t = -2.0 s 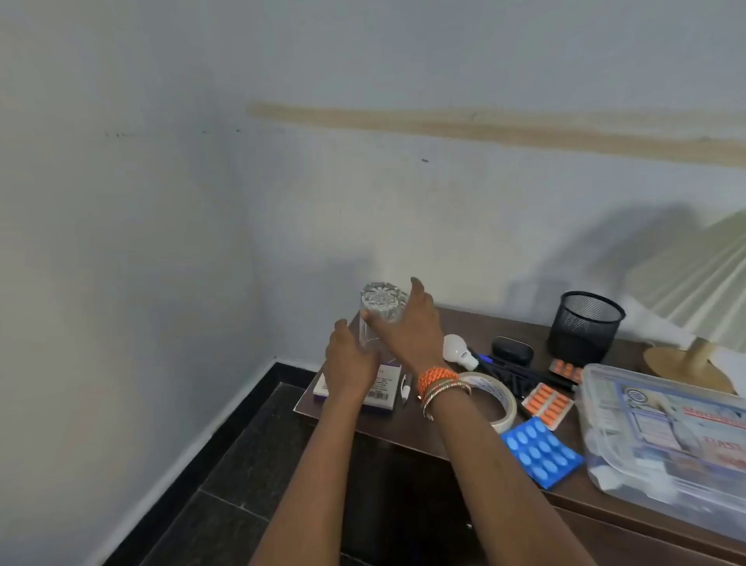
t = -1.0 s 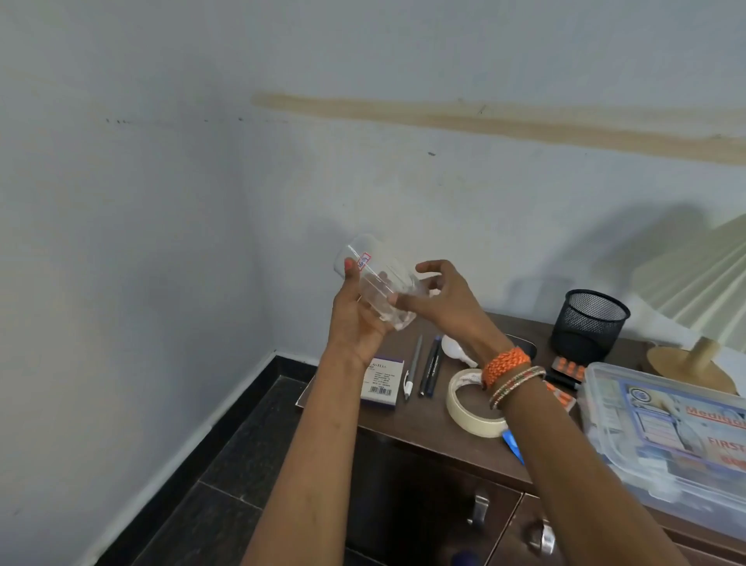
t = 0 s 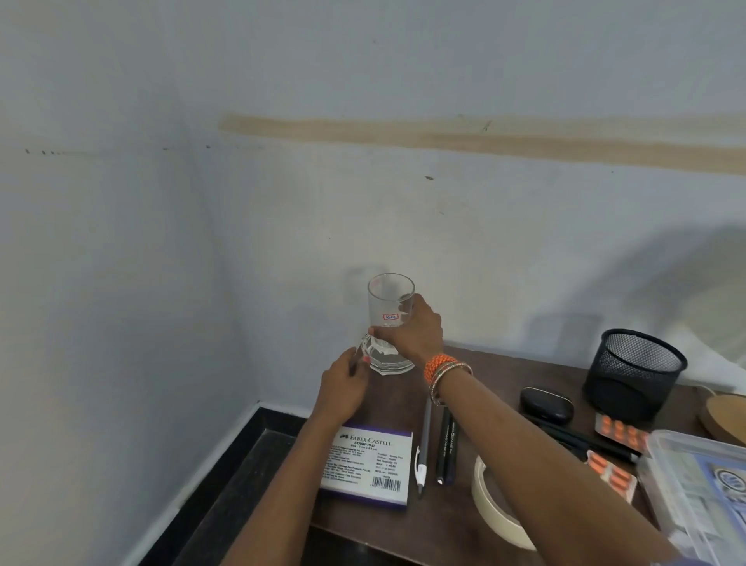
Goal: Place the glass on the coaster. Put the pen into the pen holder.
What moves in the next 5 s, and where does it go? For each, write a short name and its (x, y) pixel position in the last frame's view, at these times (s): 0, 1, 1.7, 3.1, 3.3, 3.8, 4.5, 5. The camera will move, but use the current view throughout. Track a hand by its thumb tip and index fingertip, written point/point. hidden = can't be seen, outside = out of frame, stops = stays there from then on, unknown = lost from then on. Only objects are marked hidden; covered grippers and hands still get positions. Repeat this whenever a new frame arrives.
black mesh pen holder: (633, 376) (633, 376) (633, 376) (565, 316) (535, 306) (472, 326) (470, 347) (474, 346)
white light bulb: (480, 410) (480, 410) (480, 410) (480, 410) (480, 410) (480, 410) (480, 410) (468, 399)
left hand: (364, 356)/(360, 346) (375, 369)/(373, 371) (498, 337)/(504, 346) (606, 352)/(546, 285) (569, 348)/(523, 279) (418, 376)/(412, 332) (413, 388)/(427, 374) (401, 390)/(417, 380)
right hand: (369, 330)/(398, 306) (371, 337)/(403, 314) (549, 325)/(559, 308) (584, 323)/(617, 289) (519, 319)/(574, 279) (460, 327)/(500, 295) (457, 334)/(511, 299) (458, 402)/(467, 383)

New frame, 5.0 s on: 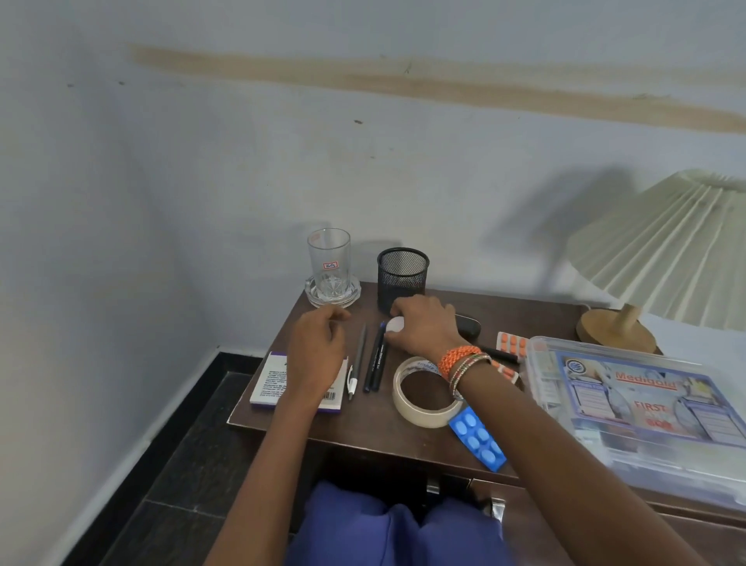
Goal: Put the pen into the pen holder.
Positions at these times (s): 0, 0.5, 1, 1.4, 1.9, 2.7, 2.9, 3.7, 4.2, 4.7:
white light bulb: (396, 326) (346, 315) (331, 329) stops
black pen: (381, 359) (381, 359) (381, 359) (381, 359) (381, 359) (406, 311) (404, 326) (404, 347) stops
black pen cap: hidden hidden hidden hidden hidden hidden hidden hidden (455, 347) (452, 317)
left hand: (335, 320)/(349, 311) (313, 346)/(328, 343) (294, 349)/(294, 324) (311, 342)/(326, 323) (359, 342)/(376, 336) (391, 324)/(399, 322) (391, 343)/(394, 335) (395, 356)/(397, 342) (392, 356)/(393, 343) (393, 357)/(398, 339)
right hand: (386, 328)/(395, 312) (339, 321)/(341, 299) (325, 339)/(326, 297) (418, 310)/(412, 306) (428, 332)/(440, 321) (467, 323)/(468, 314) (456, 358)/(463, 365) (454, 364)/(461, 349) (458, 356)/(462, 353) (460, 315)/(460, 307)

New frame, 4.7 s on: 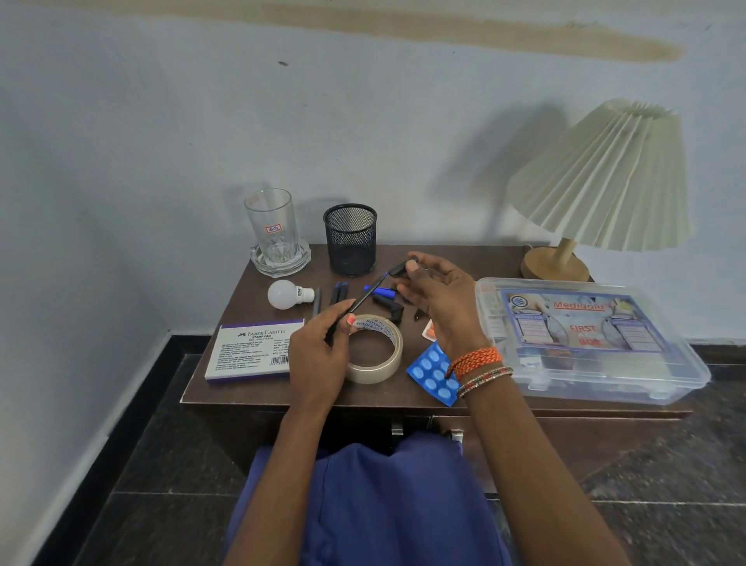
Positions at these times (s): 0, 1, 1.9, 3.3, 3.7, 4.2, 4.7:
black pen: (361, 300) (357, 304) (334, 305) (347, 209) (344, 221) stops
black pen cap: (401, 267) (382, 278) hidden hidden hidden hidden hidden
left hand: (347, 314)/(350, 296) (345, 314)/(349, 300) (325, 318)/(330, 308) (329, 240)/(339, 220) (329, 248)/(340, 216) (323, 256)/(340, 222) (343, 286)/(326, 286)
right hand: (408, 265)/(409, 257) (376, 268)/(380, 275) (350, 254)/(355, 266) (337, 203)/(347, 202) (334, 215)/(345, 211) (357, 197)/(359, 196) (394, 261)/(384, 256)

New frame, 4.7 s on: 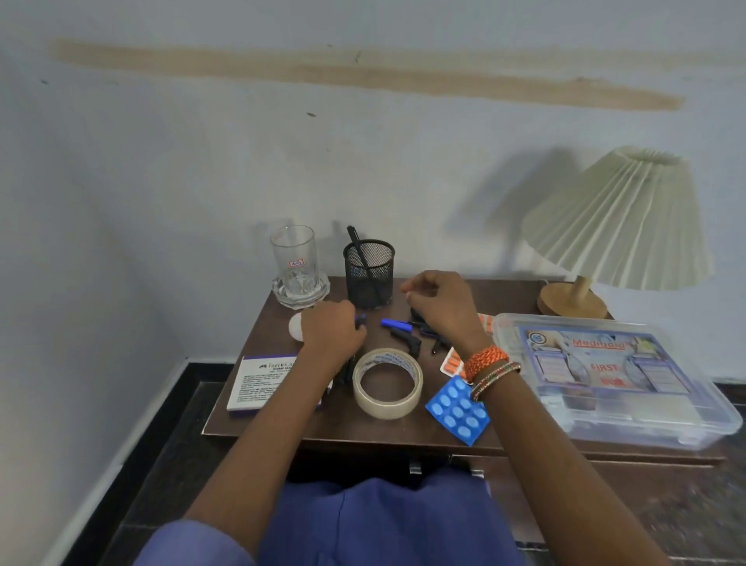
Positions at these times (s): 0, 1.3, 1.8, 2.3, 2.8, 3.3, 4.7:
dark pen with blue ends: hidden (397, 320) (393, 329) (389, 331) (404, 317) (409, 313) (404, 223)
black pen cap: hidden hidden hidden (421, 307) (427, 285) (422, 292) hidden
left hand: (361, 319)/(345, 318) (390, 318)/(389, 324) (384, 331)/(383, 335) (382, 333)/(382, 338) (391, 327)/(392, 331) (393, 322)/(395, 328) (371, 318)/(364, 278)
right hand: (413, 296)/(403, 291) (464, 309)/(442, 303) (432, 326)/(433, 318) (420, 310)/(426, 304) (426, 277)/(436, 268) (419, 284)/(430, 278) (427, 198)/(441, 183)

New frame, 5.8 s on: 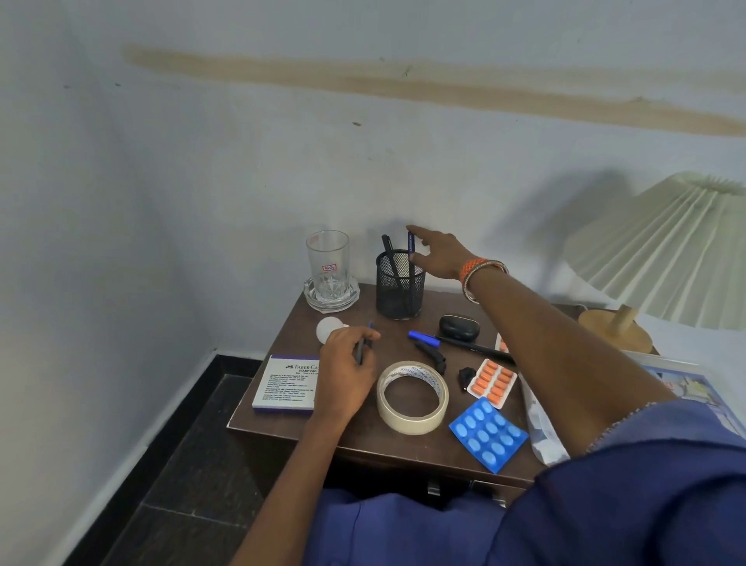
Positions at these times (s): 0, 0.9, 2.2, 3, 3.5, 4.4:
dark pen with blue ends: (360, 348) (360, 348) (387, 321) (392, 319) (398, 322) (392, 318)
black pen cap: (429, 351) (429, 351) (429, 351) (429, 313) (452, 284) (421, 289)
left hand: (367, 348)/(380, 334) (331, 335)/(342, 333) (369, 337)/(375, 340) (370, 343)/(373, 338) stops
right hand: (412, 256)/(410, 226) (358, 327)/(379, 320) (418, 288)/(418, 295) (427, 310)/(436, 311) (453, 280)/(471, 272) (428, 283)/(432, 276)

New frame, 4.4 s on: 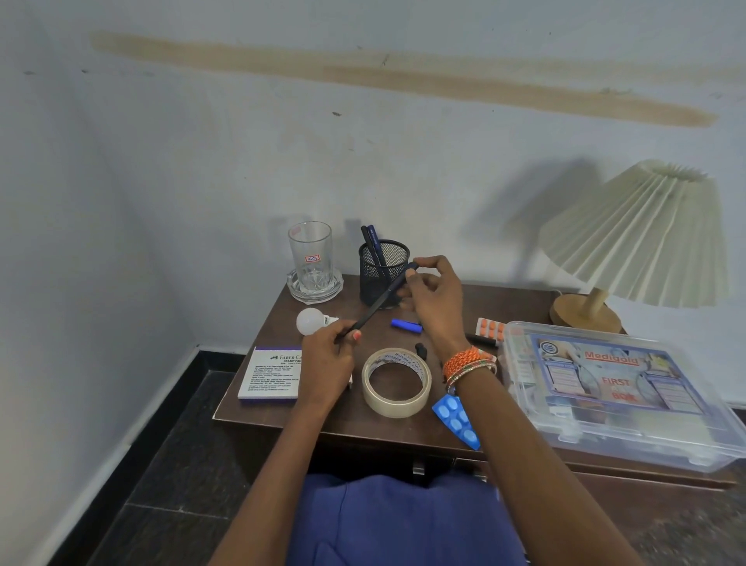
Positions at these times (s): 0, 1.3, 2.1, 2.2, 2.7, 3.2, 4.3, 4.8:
dark pen with blue ends: (375, 306) (468, 318) (402, 301) (407, 285) (405, 232) (383, 253) stops
black pen: (480, 341) (480, 341) (480, 341) (480, 341) (480, 341) (480, 341) (480, 341) (447, 332)
blue pen cap: (406, 326) (406, 326) (406, 326) (406, 326) (406, 326) (406, 326) (387, 327) (381, 334)
black pen cap: (403, 277) (507, 286) (420, 284) (423, 267) hidden hidden hidden hidden
left hand: (354, 331)/(358, 322) (444, 318)/(445, 373) (380, 310)/(376, 326) (381, 306)/(377, 316) (331, 329)/(342, 326) (317, 322)/(324, 321) (373, 318)/(378, 318) (374, 327)/(376, 326)
right hand: (410, 271)/(414, 264) (526, 248)/(540, 271) (407, 285)/(422, 268) (411, 276)/(427, 253) (406, 227)/(411, 200) (394, 236)/(395, 217) (383, 338)/(375, 322) (462, 335)/(461, 326)

